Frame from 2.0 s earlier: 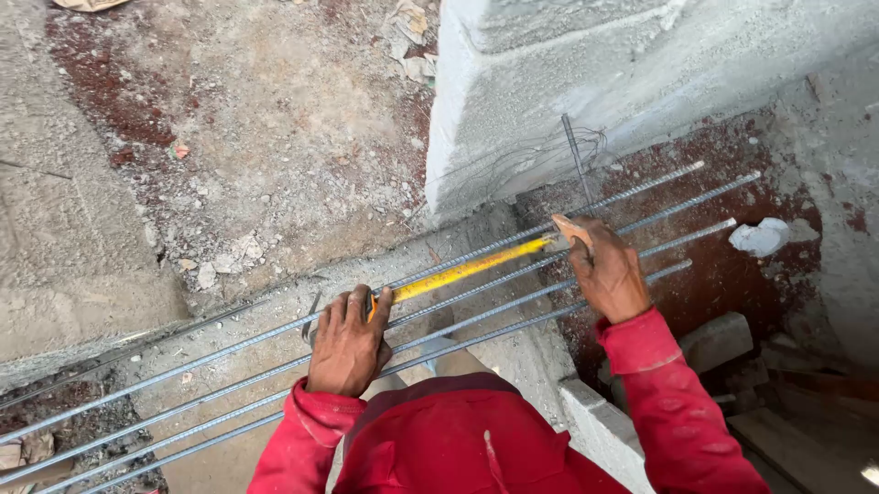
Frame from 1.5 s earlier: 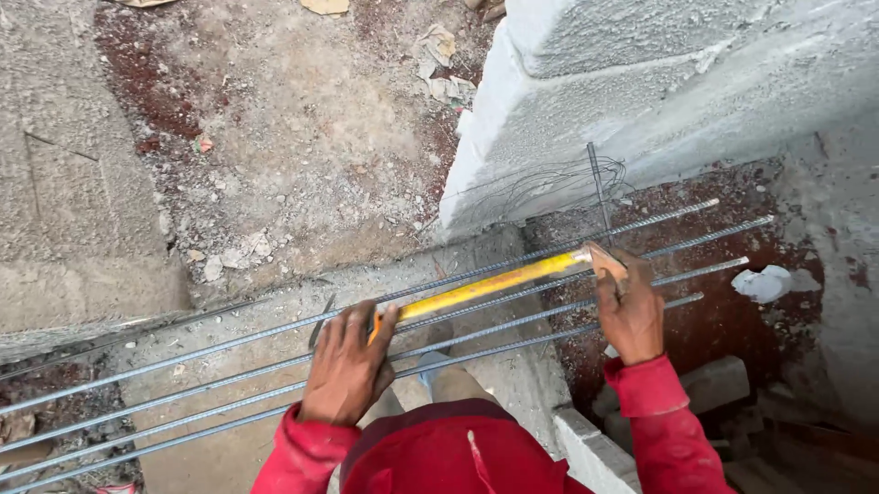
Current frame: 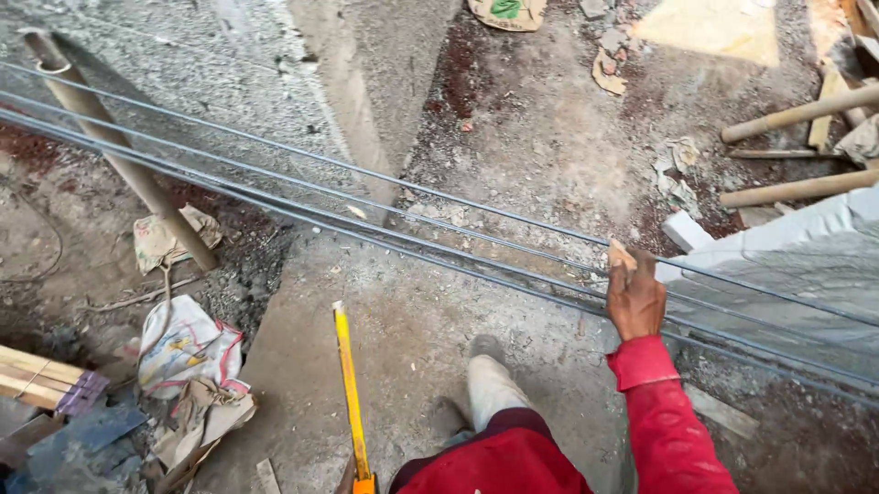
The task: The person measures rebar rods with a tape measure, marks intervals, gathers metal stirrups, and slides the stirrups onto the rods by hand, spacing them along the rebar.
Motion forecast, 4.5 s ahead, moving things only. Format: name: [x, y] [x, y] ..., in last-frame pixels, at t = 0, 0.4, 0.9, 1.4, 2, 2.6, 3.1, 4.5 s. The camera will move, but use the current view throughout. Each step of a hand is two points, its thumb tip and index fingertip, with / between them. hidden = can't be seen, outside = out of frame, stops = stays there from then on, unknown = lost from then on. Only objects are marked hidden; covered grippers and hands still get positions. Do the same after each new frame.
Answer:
orange tape measure with yellow blade: [363, 478] [384, 475] [411, 452] [398, 425] [343, 319] [309, 245] [248, 212] [83, 198]
orange brick marking shard: [621, 255] [571, 219] [565, 196] [542, 168] [512, 95] [479, 46] [363, 29] [324, 54]
long steel rebar rods: [426, 233] [376, 217] [386, 207] [381, 186] [368, 129] [313, 87] [240, 71] [106, 34]
left hand: [373, 463]/[355, 422] [392, 474]/[363, 444] [403, 446]/[368, 424] [384, 423]/[349, 401] [361, 331]/[323, 297] [331, 259]/[292, 227] [262, 218]/[232, 188] [98, 207]/[70, 175]
right hand: [618, 262]/[629, 248] [573, 226]/[581, 206] [569, 201]/[575, 180] [547, 175]/[553, 156] [512, 103]/[519, 85] [481, 57]/[489, 34] [362, 33]/[364, 18] [320, 61]/[334, 45]

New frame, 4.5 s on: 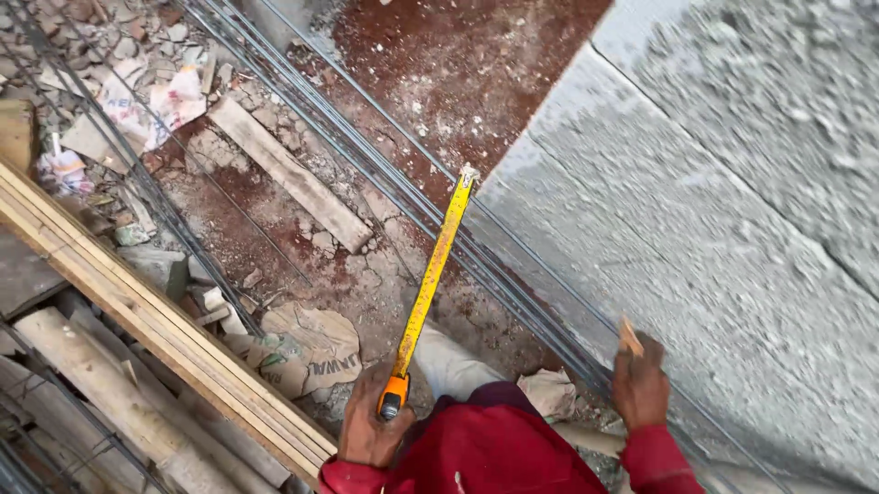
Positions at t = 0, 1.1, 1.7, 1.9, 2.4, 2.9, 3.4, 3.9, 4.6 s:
orange tape measure with yellow blade: [394, 392] [256, 255] [184, 153] [150, 109] outside outside outside outside outside
orange brick marking shard: [629, 338] [540, 178] [438, 57] [439, 64] outside [338, 10] outside outside outside
long steel rebar rods: [467, 247] [436, 129] [400, 73] [399, 66] [320, 15] [307, 6] outside outside outside
left hand: [405, 411]/[388, 360] [264, 275]/[257, 226] [194, 170]/[190, 121] [152, 127]/[155, 82] outside outside outside outside outside
right hand: [626, 347]/[640, 332] [538, 185]/[554, 179] [435, 61]/[452, 52] [433, 67]/[451, 63] [349, 2]/[367, 4] [335, 13]/[350, 8] outside outside outside

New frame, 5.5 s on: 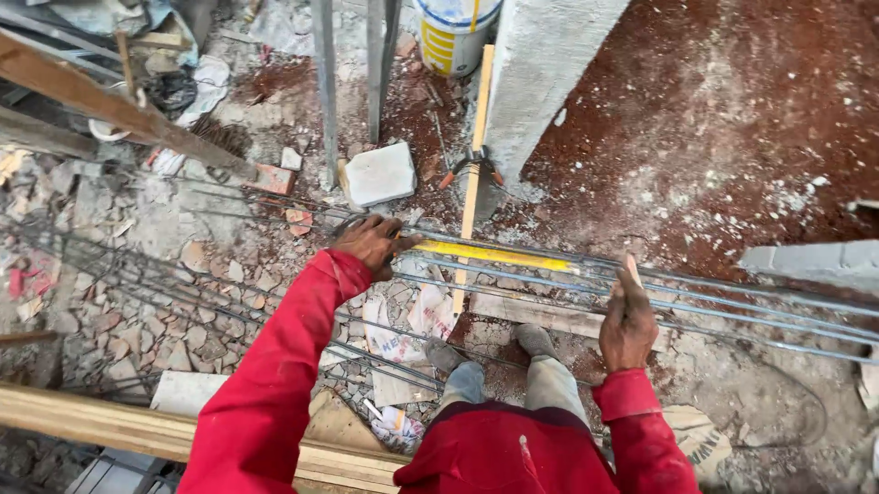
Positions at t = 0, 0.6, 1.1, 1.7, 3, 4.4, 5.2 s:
orange tape measure with yellow blade: [404, 244] [423, 244] [379, 244] [363, 244] [505, 279] [532, 331] outside
orange brick marking shard: [630, 270] [608, 257] [594, 261] [619, 257] [588, 262] [605, 329] hidden
long steel rebar rods: [646, 291] [663, 310] [657, 305] [675, 297] [651, 288] [567, 209] [567, 209]
left hand: [386, 273]/[421, 237] [407, 266]/[432, 227] [361, 263]/[392, 237] [346, 263]/[373, 236] [517, 253]/[517, 237] [531, 344]/[507, 288] outside
right hand: [617, 291]/[619, 272] [595, 277]/[594, 271] [586, 288]/[585, 283] [615, 275]/[636, 246] [589, 281]/[597, 260] [610, 328]/[609, 316] outside/[331, 471]

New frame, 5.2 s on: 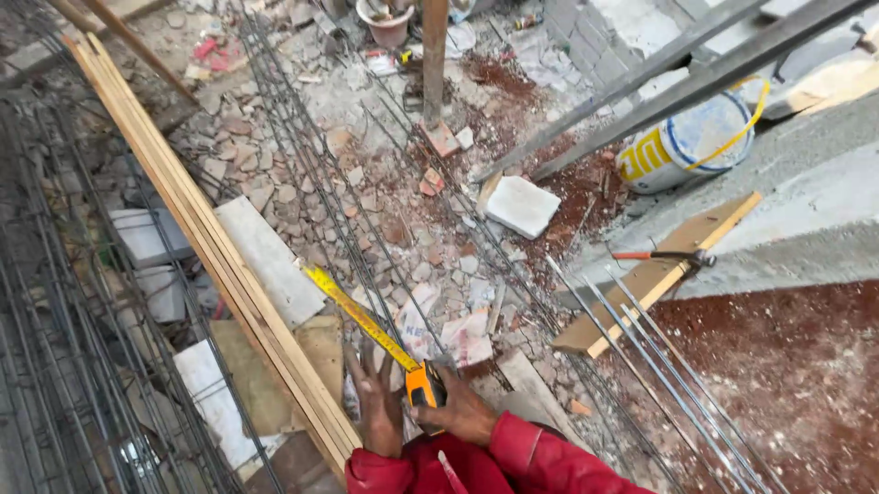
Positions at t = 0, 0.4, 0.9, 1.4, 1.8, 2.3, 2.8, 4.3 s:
orange tape measure with yellow blade: [423, 384] [308, 289] [362, 165] [455, 130] [454, 110] [454, 110] hidden hidden
left hand: [367, 380]/[349, 343] [223, 228]/[225, 213] [290, 191]/[289, 189] [375, 115]/[379, 111] [359, 99]/[369, 98] [369, 83]/[377, 81] [352, 73]/[358, 63] [360, 81]/[368, 90]
right hand: [412, 414]/[423, 366] [329, 338]/[342, 302] [375, 189]/[388, 196] [464, 176]/[481, 179] [455, 166]/[473, 172] [422, 95]/[430, 88] [440, 102]/[444, 101] [390, 97]/[392, 97]

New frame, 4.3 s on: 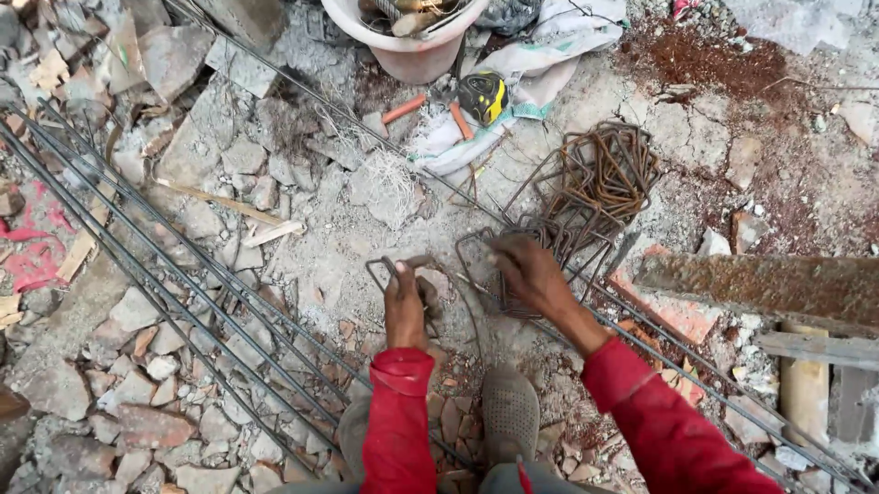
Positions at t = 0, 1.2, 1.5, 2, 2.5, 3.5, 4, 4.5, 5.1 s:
bunch of rectangular metal stirrups: [401, 288] [415, 279] [421, 277] [431, 281] [446, 281] [413, 288] [405, 283] [427, 287] [432, 279]
left hand: [404, 266]/[431, 267] [418, 272]/[426, 261] [416, 270]/[427, 264] [418, 270]/[430, 265] [444, 271]/[449, 265] [410, 278]/[415, 272] [406, 273]/[416, 270] [431, 276]/[435, 268] [432, 283]/[439, 272]
right hand: [498, 262]/[493, 247] [535, 281]/[544, 274] [543, 277]/[544, 272] [516, 281]/[511, 271] [473, 297]/[470, 280] [513, 289]/[510, 286] [502, 304]/[480, 305] [531, 271]/[527, 283] [508, 282]/[510, 288]

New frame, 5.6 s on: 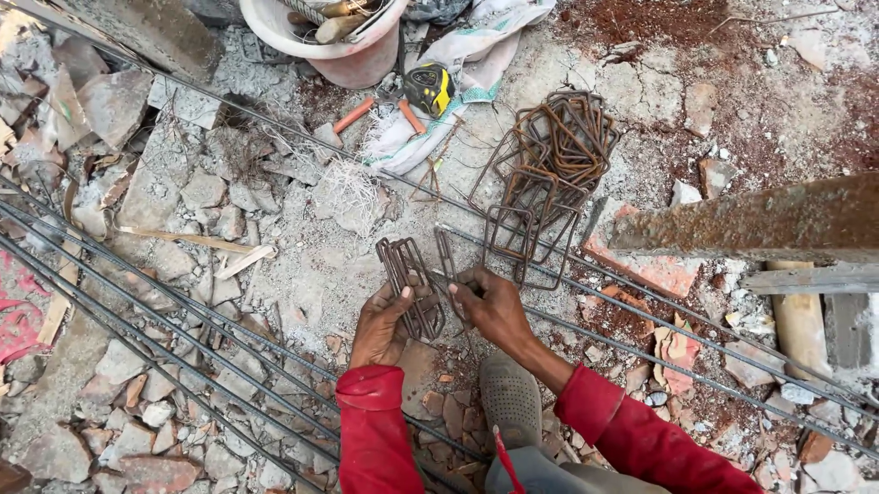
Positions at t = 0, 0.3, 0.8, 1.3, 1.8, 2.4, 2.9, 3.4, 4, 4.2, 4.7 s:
bunch of rectangular metal stirrups: [411, 285] [411, 288] [406, 293] [392, 295] [389, 294] [419, 299] [409, 295] [423, 291] [410, 294] [400, 294] [393, 301]
rusty rectangular metal stirrup: hidden hidden hidden hidden hidden hidden hidden hidden [523, 208] [527, 245] [424, 292]
left hand: [409, 291]/[415, 282] [410, 291]/[415, 279] [415, 292]/[413, 281] [399, 289]/[400, 279] [395, 287]/[399, 279] [418, 294]/[420, 287] [419, 295]/[423, 287] [418, 288]/[427, 280] [413, 291]/[419, 283] [404, 288]/[410, 282] [389, 292]/[394, 285]
right hand: [455, 287]/[455, 291] [436, 301]/[430, 291] [526, 259]/[528, 255] [521, 253]/[525, 250] [482, 286]/[466, 296] [454, 291]/[428, 305] [530, 213]/[529, 213] [469, 286]/[468, 285] [540, 188]/[546, 179] [511, 222]/[516, 213] [463, 326]/[445, 334]

